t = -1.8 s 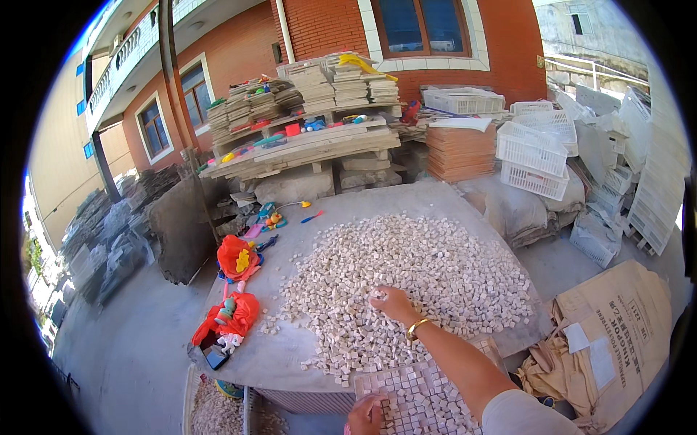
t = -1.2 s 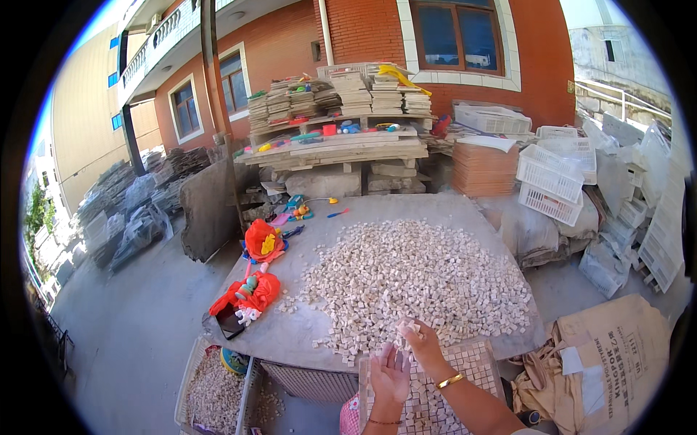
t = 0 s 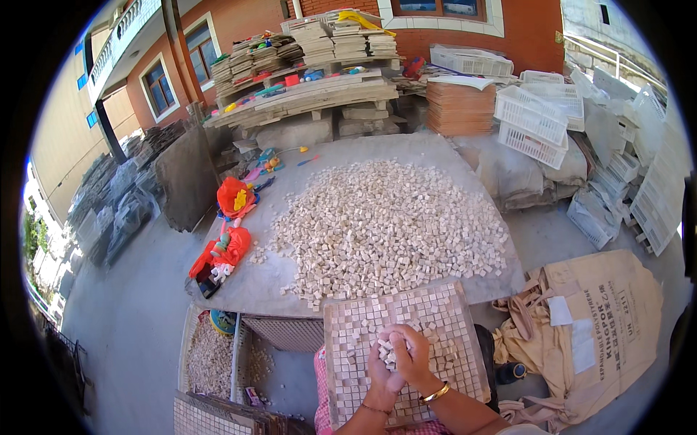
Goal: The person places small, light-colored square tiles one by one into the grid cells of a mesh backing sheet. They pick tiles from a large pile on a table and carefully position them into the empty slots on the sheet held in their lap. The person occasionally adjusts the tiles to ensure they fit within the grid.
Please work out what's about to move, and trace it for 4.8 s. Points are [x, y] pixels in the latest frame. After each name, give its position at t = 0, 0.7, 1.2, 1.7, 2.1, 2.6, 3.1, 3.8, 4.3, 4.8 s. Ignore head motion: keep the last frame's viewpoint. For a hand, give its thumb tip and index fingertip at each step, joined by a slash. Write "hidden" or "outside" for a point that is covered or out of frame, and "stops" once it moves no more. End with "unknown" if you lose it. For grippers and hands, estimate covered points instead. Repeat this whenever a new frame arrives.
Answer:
handful of small light square tiles: [388, 350] [394, 373] [402, 374] [394, 371] [378, 372] [390, 378] [391, 376] [393, 375] stops
left hand: [379, 340]/[393, 333] [382, 358]/[393, 350] [387, 359]/[399, 351] [380, 359]/[386, 350] [365, 358]/[378, 349] [377, 363]/[389, 353] stops
right hand: [395, 334]/[388, 331] [416, 367]/[415, 355] [436, 353]/[432, 347] [435, 338]/[432, 337] [307, 335]/[290, 318] [395, 376]/[391, 366] [412, 377]/[409, 367] [414, 381]/[413, 374] [401, 377]/[404, 373] [394, 395]/[396, 385]

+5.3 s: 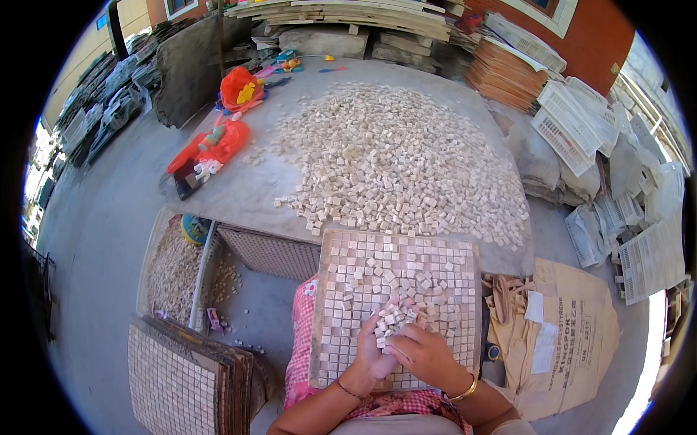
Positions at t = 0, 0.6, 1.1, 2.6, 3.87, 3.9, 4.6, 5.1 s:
handful of small light square tiles: [394, 323] [394, 326] [397, 329] [395, 329] [367, 315] [368, 315] [373, 316] [378, 317]
left hand: [380, 311]/[396, 299] [381, 308]/[396, 296] [384, 313]/[400, 301] [382, 311]/[399, 300] [346, 300]/[360, 283] [348, 299]/[363, 283] [355, 300]/[370, 283] [360, 301]/[374, 286]
right hand: [390, 353]/[391, 344] [411, 352]/[409, 343] [424, 338]/[424, 330] [457, 318]/[441, 319] [388, 310]/[390, 293] [388, 319]/[389, 301] [409, 338]/[405, 323] [401, 335]/[402, 324]

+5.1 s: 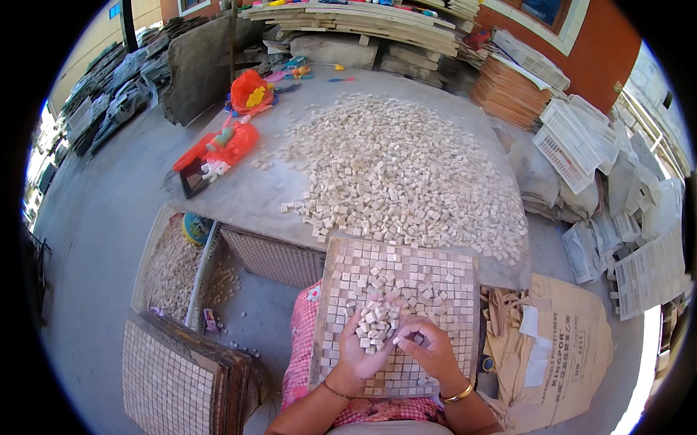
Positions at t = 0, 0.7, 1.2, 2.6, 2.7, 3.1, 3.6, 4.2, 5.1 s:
handful of small light square tiles: [378, 324] [382, 328] [381, 327] [385, 328] [385, 329] [388, 327] [393, 327] [393, 328] [395, 333]
left hand: [361, 308]/[375, 294] [365, 311]/[383, 297] [363, 310]/[381, 297] [369, 313]/[389, 301] [370, 313]/[388, 301] [371, 314]/[388, 302] [382, 318]/[400, 308] stops
right hand: [400, 342]/[401, 331] [399, 344]/[399, 333] [428, 322]/[423, 322] [390, 353]/[396, 347] [396, 347]/[400, 342] [398, 349]/[396, 341] [391, 354]/[387, 348] [391, 363]/[389, 354] [408, 339]/[409, 327]

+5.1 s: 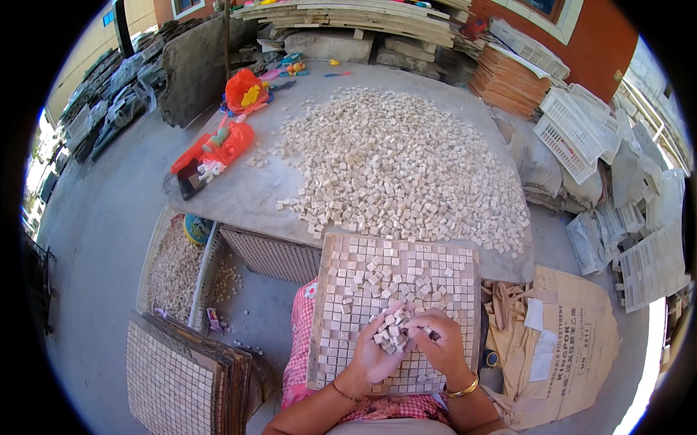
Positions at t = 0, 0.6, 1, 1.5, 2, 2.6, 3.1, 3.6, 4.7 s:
handful of small light square tiles: [393, 330] [393, 332] [398, 336] [396, 336] [396, 343] [430, 375] [400, 352] [402, 349] [374, 332]
left hand: [381, 314]/[400, 302] [381, 315]/[401, 302] [386, 318]/[407, 311] [386, 317]/[407, 308] [391, 321]/[408, 319] [429, 352]/[452, 355] [391, 331]/[412, 328] [392, 327]/[416, 321] [361, 315]/[380, 303]
right hand: [406, 336]/[407, 324] [420, 333]/[420, 327] [418, 320]/[414, 314] [434, 306]/[427, 309] [403, 331]/[402, 322] [424, 271]/[424, 259] [420, 344]/[413, 331] [435, 343]/[434, 335] [454, 339]/[453, 331]

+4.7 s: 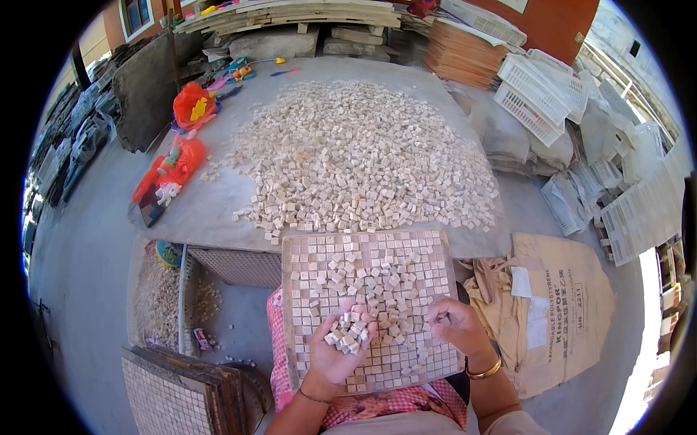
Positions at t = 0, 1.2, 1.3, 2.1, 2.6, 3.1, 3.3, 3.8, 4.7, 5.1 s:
handful of small light square tiles: [347, 332] [313, 357] [318, 356] [316, 361] [320, 360] [336, 360] [343, 361] [326, 361] [348, 367] [347, 360]
left hand: [331, 316]/[349, 301] [296, 338]/[308, 331] [299, 338]/[314, 332] [295, 339]/[315, 332] [303, 339]/[319, 331] [318, 342]/[339, 325] [324, 344]/[350, 326] [306, 343]/[331, 326] [332, 347]/[361, 334] [332, 342]/[361, 326]
right hand: [431, 328]/[429, 320] [384, 341]/[384, 333] [388, 336]/[387, 332] [375, 338]/[376, 325] [408, 323]/[395, 321] [385, 343]/[387, 330] [377, 352]/[377, 344] [367, 319]/[368, 309] [360, 359]/[358, 345] [380, 357]/[381, 346]

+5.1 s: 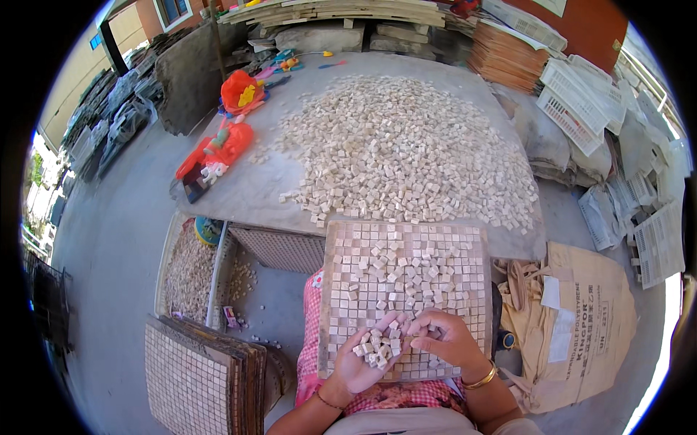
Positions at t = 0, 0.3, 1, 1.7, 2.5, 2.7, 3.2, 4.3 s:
handful of small light square tiles: [378, 346] [379, 347] [382, 346] [382, 344] [393, 333] [396, 332] [397, 337] [393, 329]
left hand: [365, 327]/[395, 314] [366, 327]/[396, 314] [370, 328]/[397, 314] [374, 326]/[404, 313] [380, 318]/[401, 306] [383, 318]/[408, 303] [387, 321]/[413, 306] [381, 315]/[404, 300]
right hand: [412, 344]/[413, 334] [395, 351]/[399, 333] [407, 349]/[409, 337] [402, 352]/[403, 339] [412, 337]/[416, 327] [418, 338]/[419, 327] [413, 345]/[414, 333] [444, 319]/[417, 317]

